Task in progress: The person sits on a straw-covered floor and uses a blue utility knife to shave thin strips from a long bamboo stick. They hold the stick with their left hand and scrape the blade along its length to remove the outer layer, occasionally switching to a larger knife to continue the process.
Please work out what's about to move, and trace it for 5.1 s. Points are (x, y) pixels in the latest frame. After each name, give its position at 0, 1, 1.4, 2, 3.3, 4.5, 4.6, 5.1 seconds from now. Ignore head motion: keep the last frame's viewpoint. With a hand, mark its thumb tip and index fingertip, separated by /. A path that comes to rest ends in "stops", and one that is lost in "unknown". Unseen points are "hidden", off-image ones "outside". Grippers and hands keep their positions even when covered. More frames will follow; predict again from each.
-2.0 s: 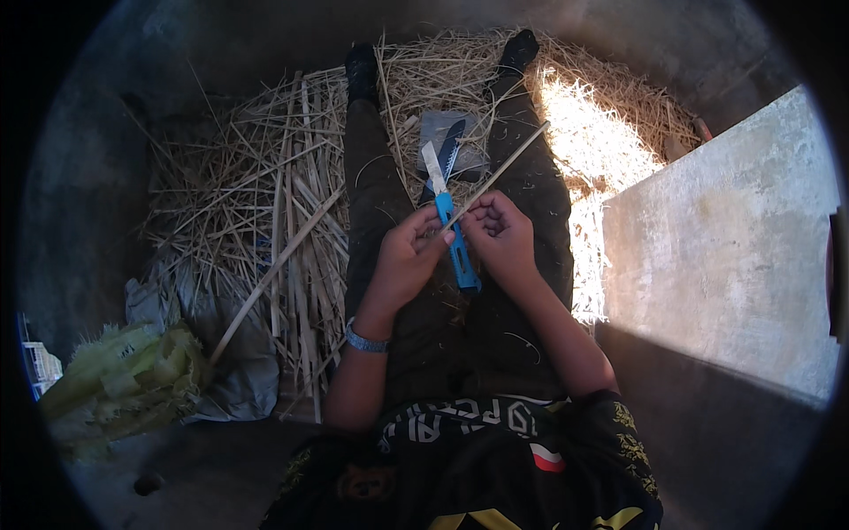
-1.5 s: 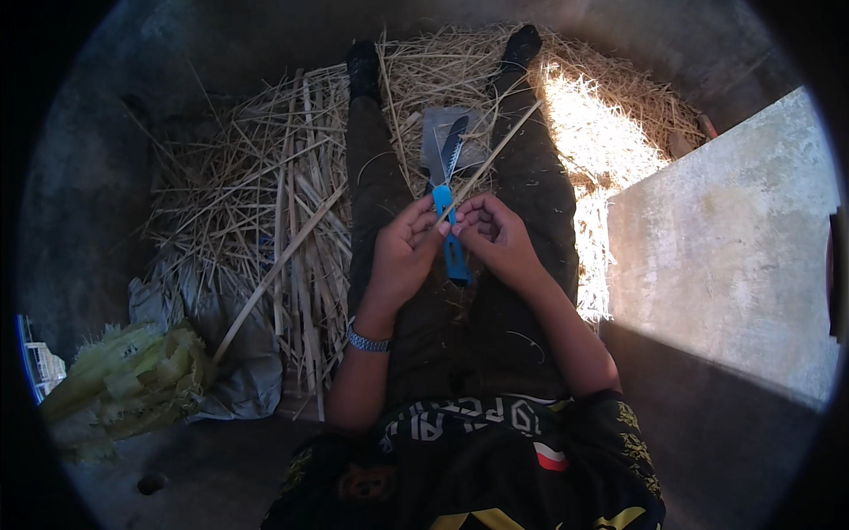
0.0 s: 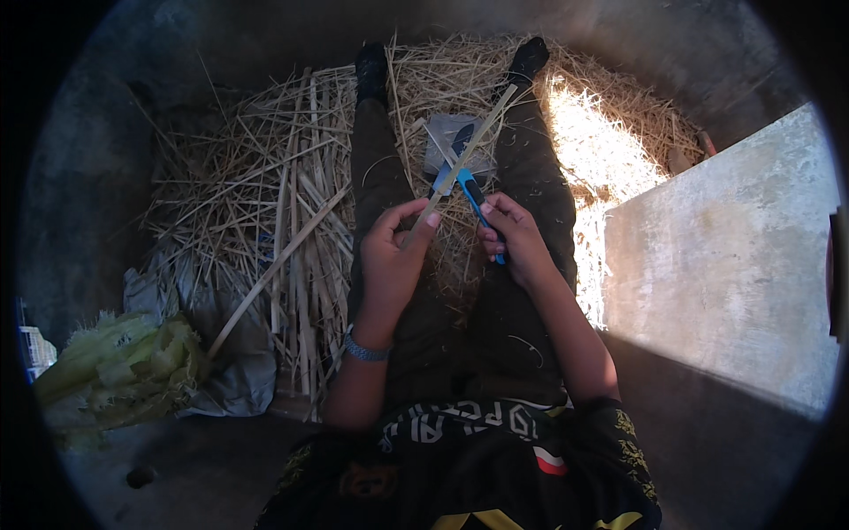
blue utility knife: (471, 193) (521, 200) (535, 193) (488, 207) (485, 213) (467, 199) (464, 201) (470, 209)
long thin bamboo stick: (424, 216) (421, 216) (426, 212) (456, 227) (431, 212) (441, 231) (440, 231) (431, 228)
left hand: (435, 219)/(427, 206) (429, 214)/(427, 210) (436, 218)/(432, 214) (478, 218)/(472, 200) (449, 202)/(441, 192) (458, 215)/(449, 206) (456, 215)/(447, 206) (443, 217)/(436, 207)
right hand: (484, 205)/(485, 213) (534, 178)/(529, 235) (539, 189)/(540, 235) (496, 205)/(480, 247) (496, 203)/(507, 252) (482, 216)/(471, 249) (480, 217)/(470, 251) (485, 214)/(476, 255)

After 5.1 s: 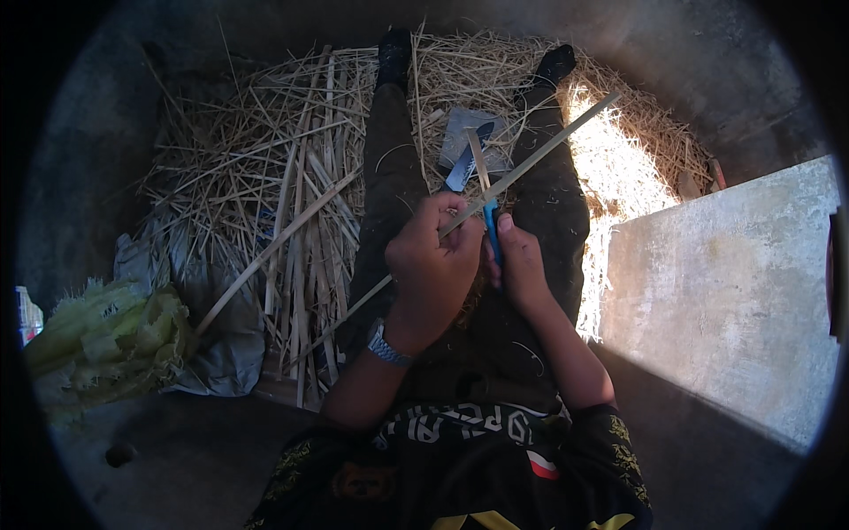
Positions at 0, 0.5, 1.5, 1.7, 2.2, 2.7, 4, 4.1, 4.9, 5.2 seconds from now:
blue utility knife: (490, 209) (490, 218) (483, 223) (487, 225) (493, 210) (491, 201) (530, 193) (533, 192) (494, 223) (544, 173)
long thin bamboo stick: (451, 225) (456, 232) (425, 213) (423, 213) (427, 220) (421, 219) (433, 207) (434, 207) (462, 220) (475, 223)
left hand: (465, 215)/(459, 204) (478, 221)/(469, 201) (431, 207)/(425, 201) (433, 207)/(427, 195) (441, 207)/(436, 196) (437, 210)/(430, 194) (430, 208)/(431, 211) (429, 209)/(431, 214) (465, 225)/(463, 224) (479, 232)/(474, 233)
right hand: (505, 217)/(489, 257) (509, 212)/(513, 270) (504, 218)/(503, 273) (505, 219)/(501, 266) (499, 208)/(497, 248) (493, 217)/(486, 236) (525, 211)/(537, 170) (527, 210)/(537, 171) (499, 200)/(505, 213) (550, 163)/(548, 174)

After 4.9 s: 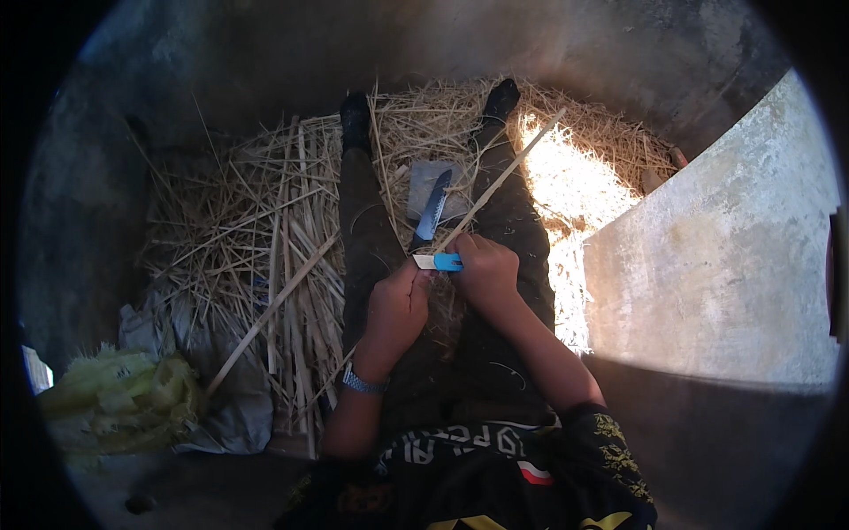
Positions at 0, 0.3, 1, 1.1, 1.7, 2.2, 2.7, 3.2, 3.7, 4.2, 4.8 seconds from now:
blue utility knife: (456, 262) (495, 208) (488, 237) (502, 217) (493, 204) (556, 239) (540, 231) (554, 208) (521, 216) (553, 217) (642, 151)
long thin bamboo stick: (424, 265) (436, 265) (444, 262) (444, 270) (441, 258) (437, 255) (437, 265) (434, 270) (448, 281) (460, 273) (478, 298)
left hand: (427, 269)/(427, 268) (440, 272)/(437, 274) (446, 267)/(444, 273) (446, 277)/(444, 282) (440, 265)/(440, 265) (436, 262)/(435, 262) (439, 270)/(435, 271) (436, 276)/(431, 284) (449, 288)/(444, 292) (458, 273)/(456, 290) (477, 298)/(466, 318)
right hand: (456, 241)/(464, 252) (499, 197)/(498, 208) (499, 218)/(500, 228) (515, 203)/(513, 213) (481, 198)/(487, 208) (527, 216)/(527, 216) (494, 207)/(498, 200) (538, 185)/(538, 198) (525, 215)/(536, 225) (549, 206)/(553, 219) (637, 143)/(628, 155)

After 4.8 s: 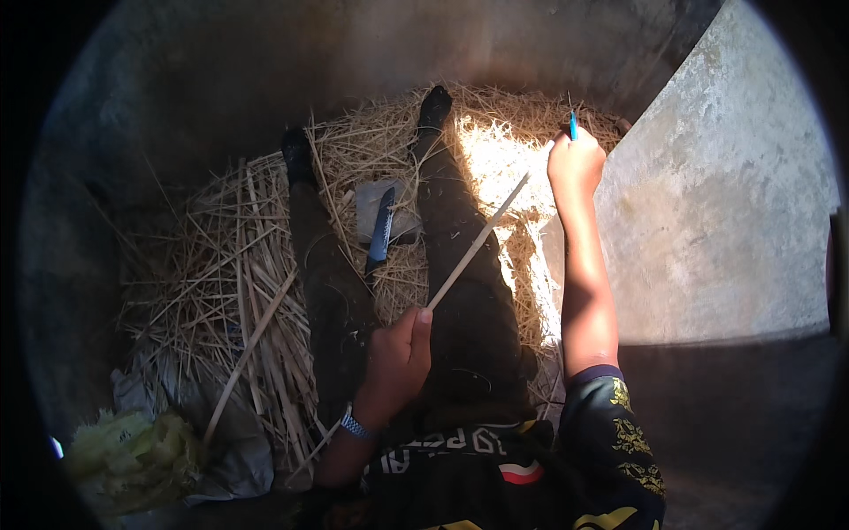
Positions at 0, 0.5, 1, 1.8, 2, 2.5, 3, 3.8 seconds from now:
blue utility knife: (574, 131) (489, 207) (542, 171) (599, 129) (589, 156) (503, 220) (533, 183) (548, 172)
long thin bamboo stick: (427, 311) (420, 297) (424, 305) (454, 318) (429, 289) (427, 293) (432, 299) (408, 294)
left hand: (425, 311)/(421, 332) (418, 299)/(419, 325) (422, 306)/(420, 331) (448, 326)/(436, 349) (426, 298)/(426, 326) (422, 298)/(432, 320) (431, 304)/(436, 320) (410, 301)/(416, 301)
right hand: (568, 124)/(562, 138) (489, 177)/(497, 197) (528, 156)/(527, 178) (591, 136)/(586, 143) (574, 140)/(572, 164) (502, 197)/(513, 219) (527, 183)/(529, 192) (518, 152)/(532, 183)

